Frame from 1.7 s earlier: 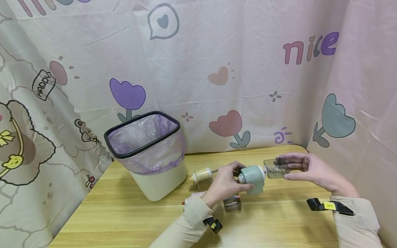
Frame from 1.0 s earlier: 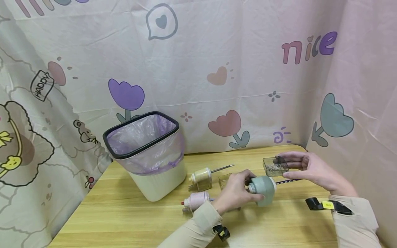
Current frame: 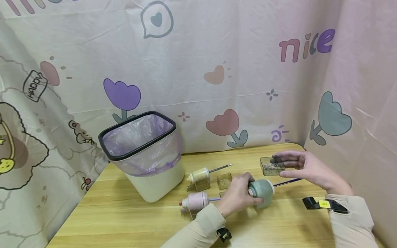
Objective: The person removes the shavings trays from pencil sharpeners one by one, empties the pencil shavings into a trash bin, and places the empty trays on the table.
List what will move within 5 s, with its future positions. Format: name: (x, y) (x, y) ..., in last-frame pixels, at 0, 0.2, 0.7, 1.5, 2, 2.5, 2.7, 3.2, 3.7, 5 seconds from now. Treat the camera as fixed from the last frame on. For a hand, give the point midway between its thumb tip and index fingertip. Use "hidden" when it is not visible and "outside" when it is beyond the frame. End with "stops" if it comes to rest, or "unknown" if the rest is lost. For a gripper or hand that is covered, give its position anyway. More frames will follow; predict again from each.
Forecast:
clear gray-green shavings tray: (272, 165) (271, 166) (270, 167) (272, 167) (271, 166) (273, 165) (273, 164) (272, 164) (276, 163) (251, 149)
left hand: (257, 196) (257, 197) (258, 198) (260, 198) (258, 198) (252, 192) (247, 186) (227, 175) (206, 164) (130, 133)
right hand: (276, 165) (276, 165) (275, 166) (275, 166) (275, 165) (278, 164) (278, 164) (277, 164) (281, 162) (253, 147)

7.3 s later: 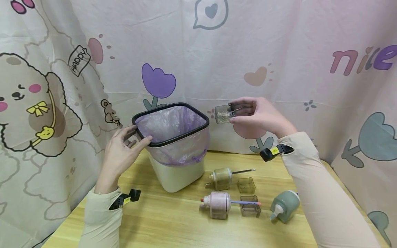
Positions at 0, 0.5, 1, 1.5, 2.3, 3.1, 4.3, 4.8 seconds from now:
clear gray-green shavings tray: (225, 114) (212, 109) (202, 110) (196, 112) (189, 116) (185, 118) (180, 116) hidden
right hand: (227, 111) (213, 108) (202, 109) (194, 111) (185, 114) (179, 112) stops

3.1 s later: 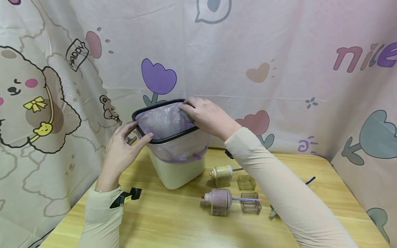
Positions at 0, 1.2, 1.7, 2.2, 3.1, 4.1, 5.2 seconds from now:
clear gray-green shavings tray: (187, 115) (181, 113) hidden hidden (218, 111) (247, 121) (280, 149)
left hand: (139, 127) (139, 127) (137, 127) (139, 126) (158, 127) (185, 137) (209, 156)
right hand: (181, 109) (178, 112) (179, 110) (190, 108) (215, 111) (246, 123) (281, 150)

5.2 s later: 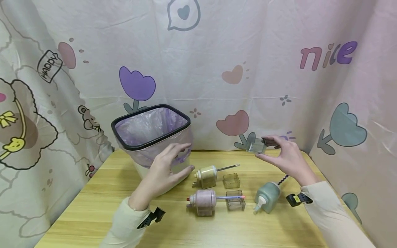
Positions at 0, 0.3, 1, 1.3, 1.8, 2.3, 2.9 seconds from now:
clear gray-green shavings tray: (256, 146) (261, 151) (278, 163) (281, 170) (290, 179) (292, 188) (288, 194)
left hand: (187, 157) (189, 160) (192, 166) stops
right hand: (257, 147) (263, 153) (280, 166) (285, 174) (294, 183) (295, 192) (290, 196)

